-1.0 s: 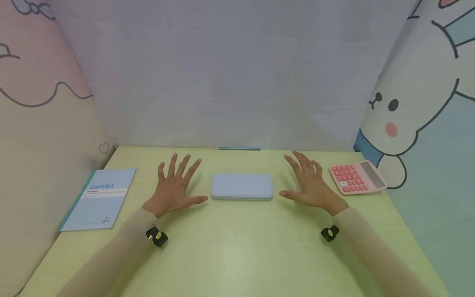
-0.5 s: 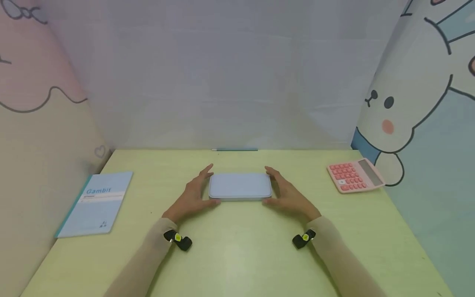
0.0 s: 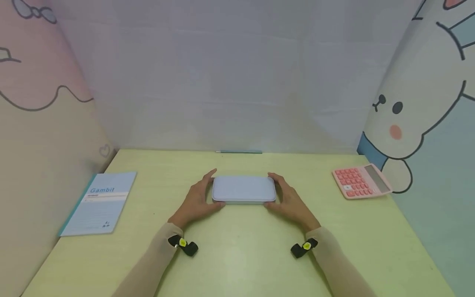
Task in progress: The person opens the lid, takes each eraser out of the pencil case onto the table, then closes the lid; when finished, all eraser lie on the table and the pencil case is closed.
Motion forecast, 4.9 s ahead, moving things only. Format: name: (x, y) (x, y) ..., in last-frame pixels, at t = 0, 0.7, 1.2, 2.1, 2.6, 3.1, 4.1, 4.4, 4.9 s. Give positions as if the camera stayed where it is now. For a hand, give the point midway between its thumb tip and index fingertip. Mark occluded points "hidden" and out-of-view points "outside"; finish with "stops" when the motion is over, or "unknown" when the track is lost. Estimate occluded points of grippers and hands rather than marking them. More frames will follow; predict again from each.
light blue pencil case: (244, 190) (244, 190) (245, 190) (244, 188) (244, 188) (244, 187) (244, 180) stops
left hand: (218, 186) (222, 187) (226, 185) (229, 186) (223, 183) (219, 179) (221, 179) stops
right hand: (265, 189) (264, 189) (261, 187) (255, 188) (262, 180) (269, 167) (274, 163) (273, 178) (269, 196)

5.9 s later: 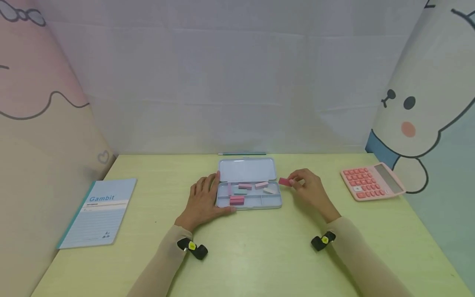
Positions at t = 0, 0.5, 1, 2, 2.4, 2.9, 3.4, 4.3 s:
right hand: (289, 181) (292, 172) (290, 170) (286, 171) (280, 177) (271, 187) (269, 189) (270, 192)

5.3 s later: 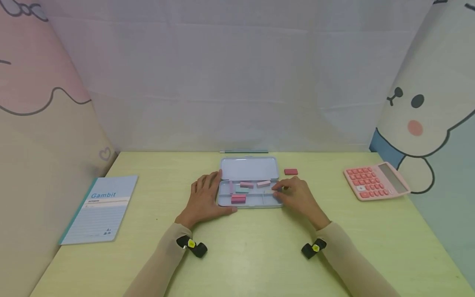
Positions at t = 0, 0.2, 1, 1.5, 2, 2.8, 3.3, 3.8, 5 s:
white eraser: (269, 191) (270, 190) (296, 174) (308, 173) stops
right hand: (273, 192) (274, 191) (297, 175) (309, 173) (306, 172) (303, 170) (289, 171) (274, 179) (263, 184)

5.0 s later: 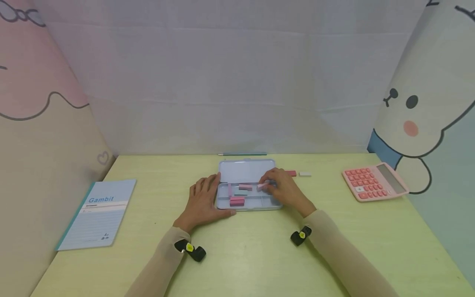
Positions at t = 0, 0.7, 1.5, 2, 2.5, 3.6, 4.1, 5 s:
pale pink eraser: (262, 186) (284, 178) (292, 184) stops
right hand: (262, 186) (281, 178) (290, 183) (291, 181) (291, 179) (255, 185) (249, 188) (257, 185)

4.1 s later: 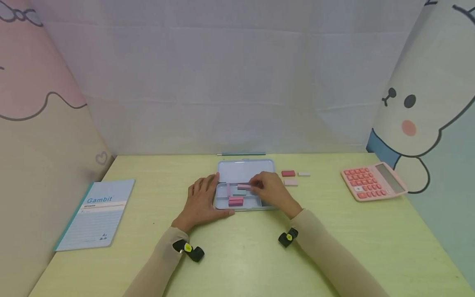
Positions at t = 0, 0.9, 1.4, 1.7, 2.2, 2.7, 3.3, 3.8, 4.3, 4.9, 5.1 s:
mauve pink eraser: (244, 187) (251, 183) (271, 181) (283, 181) (302, 181) stops
right hand: (248, 188) (255, 184) (274, 182) (286, 179) (307, 179) (312, 181) (311, 180) (311, 176) (311, 177) (311, 174) (307, 172)

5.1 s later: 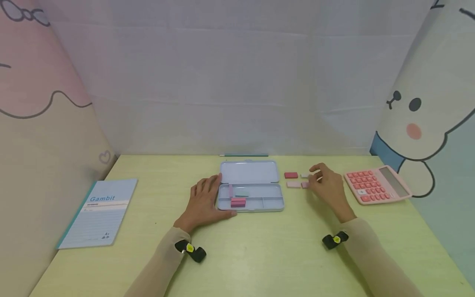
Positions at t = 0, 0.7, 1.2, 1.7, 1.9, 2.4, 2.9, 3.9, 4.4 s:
mint green eraser: (241, 193) (241, 193) (241, 193) (241, 193) (241, 193) (239, 193) (240, 193) (263, 194) (280, 196)
right hand: (310, 174) (280, 174) (257, 184) (247, 193) (246, 194) (244, 194) (245, 192) (268, 191) (285, 193)

